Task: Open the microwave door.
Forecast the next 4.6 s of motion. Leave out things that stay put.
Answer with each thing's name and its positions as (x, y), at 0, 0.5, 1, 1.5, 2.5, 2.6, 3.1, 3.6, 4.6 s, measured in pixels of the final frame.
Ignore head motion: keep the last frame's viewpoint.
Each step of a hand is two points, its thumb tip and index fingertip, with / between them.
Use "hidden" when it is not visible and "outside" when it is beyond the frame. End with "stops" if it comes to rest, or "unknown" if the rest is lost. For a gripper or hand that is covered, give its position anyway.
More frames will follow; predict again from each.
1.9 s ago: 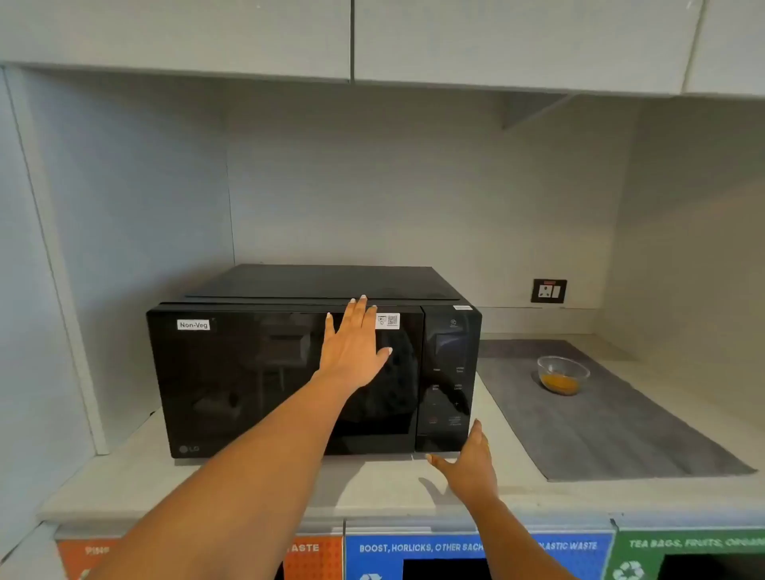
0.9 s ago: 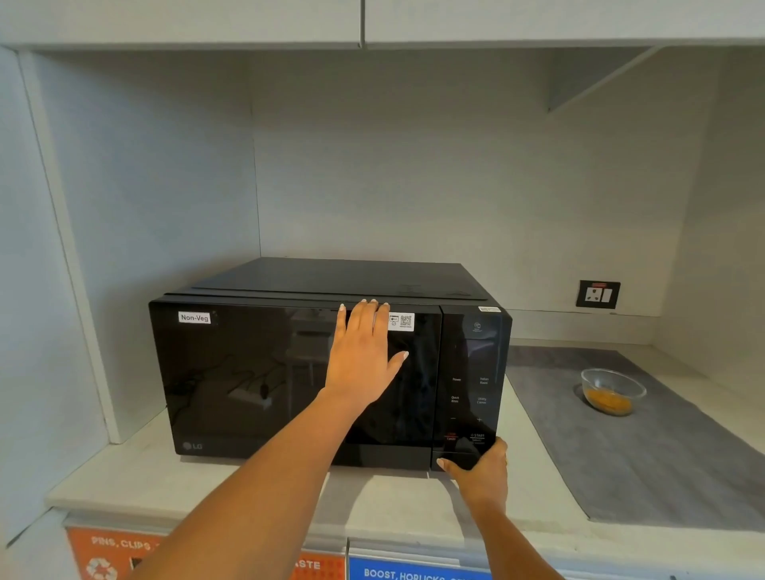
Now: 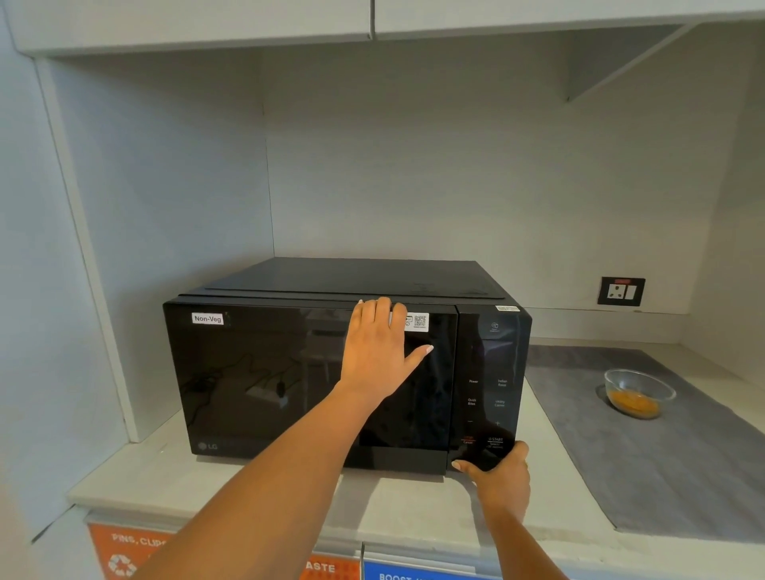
black microwave door: (314, 386) (312, 394) (316, 403) (301, 409) (193, 517) (161, 552) outside outside outside
left hand: (428, 341)/(393, 308) (432, 344)/(392, 316) (433, 346)/(386, 329) (424, 368)/(380, 331) (254, 492)/(245, 407) (184, 516)/(195, 443) outside outside outside
right hand: (456, 462)/(498, 447) (460, 462)/(500, 448) (457, 462)/(499, 447) (443, 436)/(442, 429) outside outside outside outside outside

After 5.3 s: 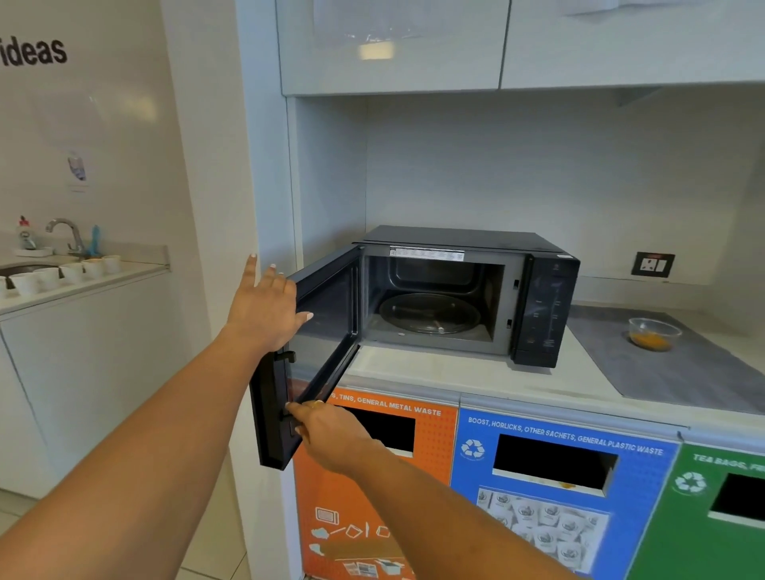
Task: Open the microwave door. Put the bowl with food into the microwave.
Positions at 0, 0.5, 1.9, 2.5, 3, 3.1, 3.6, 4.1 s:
left hand: (311, 309)/(288, 278) (388, 334)/(364, 306) (670, 373)/(642, 353) (666, 350)/(632, 335) (664, 345)/(619, 325) (665, 345)/(621, 324) (667, 348)/(645, 326) (675, 352)/(654, 332)
right hand: (303, 420)/(292, 397) (384, 412)/(383, 379) (686, 380)/(697, 370) (666, 356)/(685, 348) (653, 346)/(668, 335) (652, 349)/(666, 332) (649, 351)/(665, 334) (658, 359)/(672, 339)

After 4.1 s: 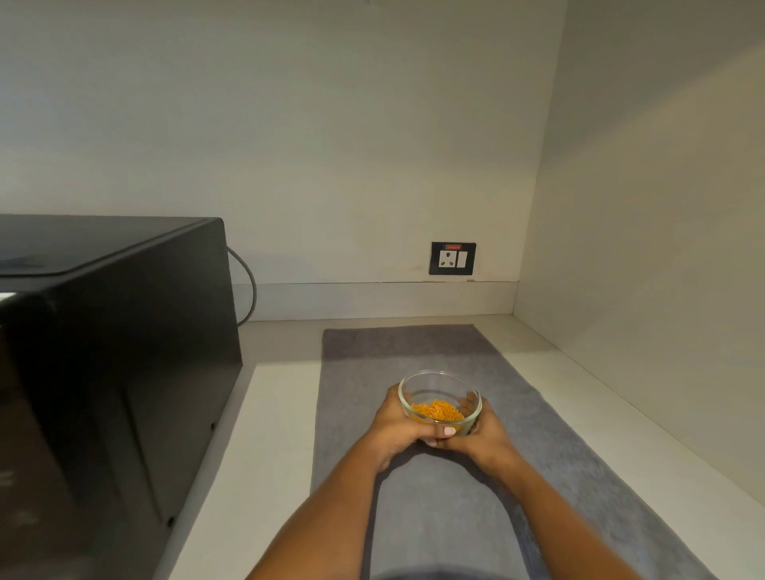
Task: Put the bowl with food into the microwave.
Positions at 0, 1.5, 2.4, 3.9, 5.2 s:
glass bowl with orange food: (440, 404) outside hidden outside outside

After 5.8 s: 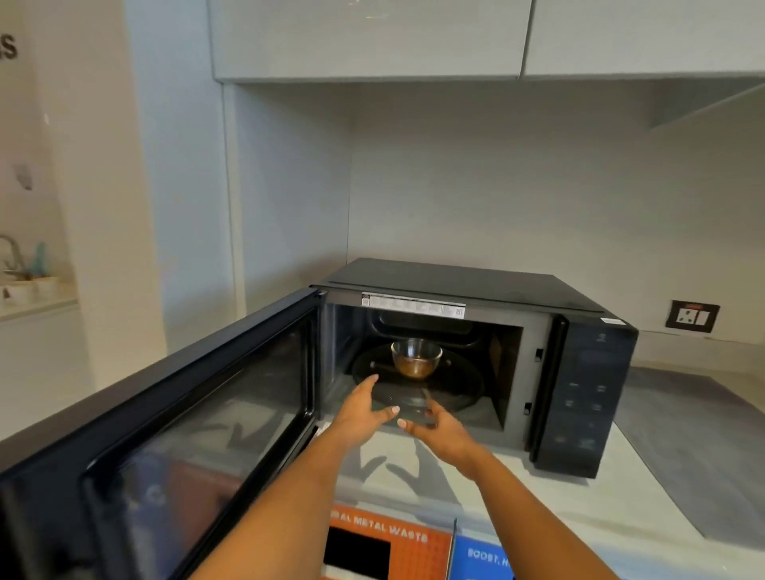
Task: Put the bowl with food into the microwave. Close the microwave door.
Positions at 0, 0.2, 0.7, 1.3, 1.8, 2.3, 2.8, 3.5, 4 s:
black microwave door: (197, 454) (197, 454) (197, 454) (250, 431) (344, 437) (392, 415) (407, 399) (410, 386) (412, 383)
left hand: (398, 406)/(375, 372) (378, 433)/(359, 391) (305, 409)/(270, 342) (259, 416)/(199, 397) (456, 408)/(363, 395) (578, 388)/(474, 345) (578, 382)/(525, 317) (567, 362)/(525, 305) (561, 358)/(522, 301)
right hand: (396, 418)/(424, 395) (375, 458)/(401, 433) outside/(229, 558) outside outside (494, 543)/(510, 508) (527, 474)/(545, 460) (525, 440)/(580, 422) (522, 428)/(615, 422)

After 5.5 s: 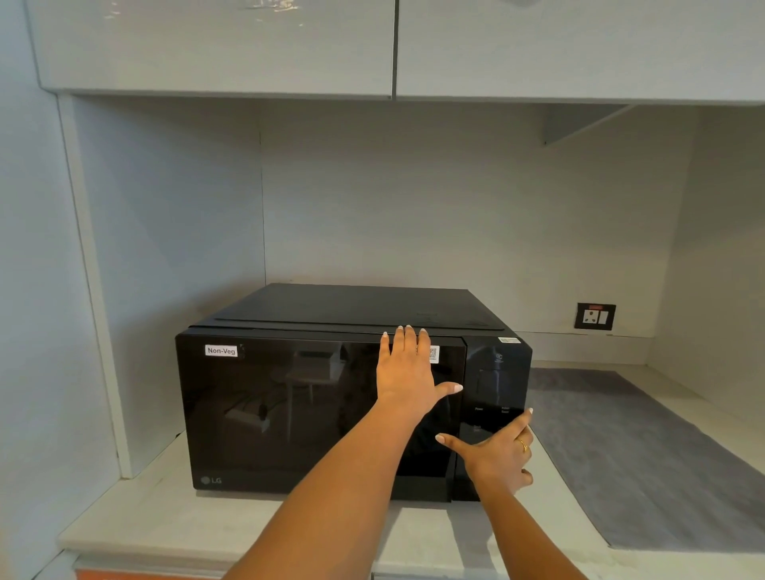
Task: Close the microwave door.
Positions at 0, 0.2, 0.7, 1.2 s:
left hand: (459, 379)/(422, 320) (458, 379)/(421, 320) (457, 377)/(421, 321) (443, 383)/(414, 330)
right hand: (438, 432)/(526, 409) (439, 430)/(525, 409) (440, 432)/(521, 409) (459, 445)/(507, 408)

